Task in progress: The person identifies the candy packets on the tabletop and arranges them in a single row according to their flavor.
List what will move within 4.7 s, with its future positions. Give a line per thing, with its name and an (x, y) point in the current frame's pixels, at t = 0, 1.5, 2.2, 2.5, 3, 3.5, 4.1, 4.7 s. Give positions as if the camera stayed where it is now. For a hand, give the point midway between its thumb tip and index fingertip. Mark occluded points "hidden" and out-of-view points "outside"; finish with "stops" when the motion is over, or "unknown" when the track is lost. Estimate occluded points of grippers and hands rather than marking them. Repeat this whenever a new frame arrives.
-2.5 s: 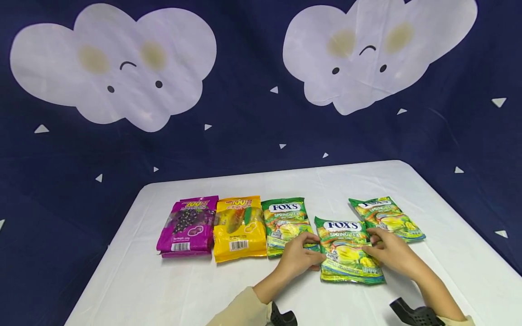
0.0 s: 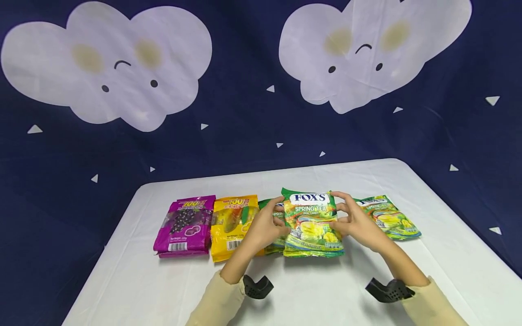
green Fox's Spring Tea candy packet: (312, 223) (322, 217) (325, 220) stops
left hand: (289, 213) (306, 211) (309, 218) stops
right hand: (331, 209) (340, 201) (340, 205) (341, 208) (341, 210) (341, 211) (342, 213) (348, 216)

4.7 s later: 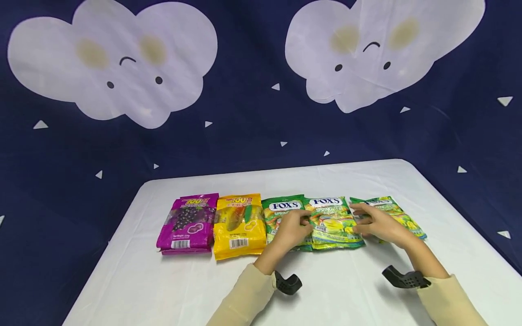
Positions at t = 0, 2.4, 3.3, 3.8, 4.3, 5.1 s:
green Fox's Spring Tea candy packet: (332, 223) (322, 212) stops
green Fox's Spring Tea candy packet: (392, 214) (388, 223) (372, 224) (351, 220) (335, 219) (315, 213)
left hand: (312, 219) (377, 222) (359, 222) (337, 218) (322, 218) (303, 214)
right hand: (351, 217) (405, 219) (385, 221) (365, 218) (350, 216) (327, 208)

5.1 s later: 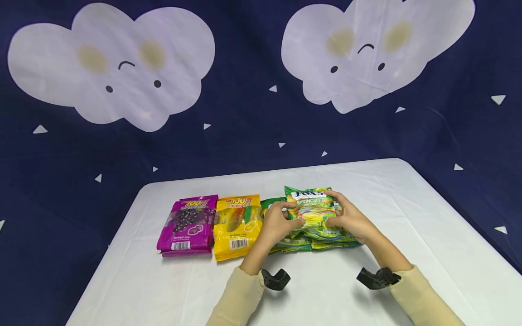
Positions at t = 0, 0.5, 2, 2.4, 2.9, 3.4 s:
green Fox's Spring Tea candy packet: (314, 213) (314, 213) (322, 216) (337, 216) (361, 215) hidden
left hand: (302, 214) (302, 215) (310, 218) (326, 220) (347, 219) unknown
right hand: (326, 207) (325, 208) (335, 209) (353, 212) (374, 211) unknown

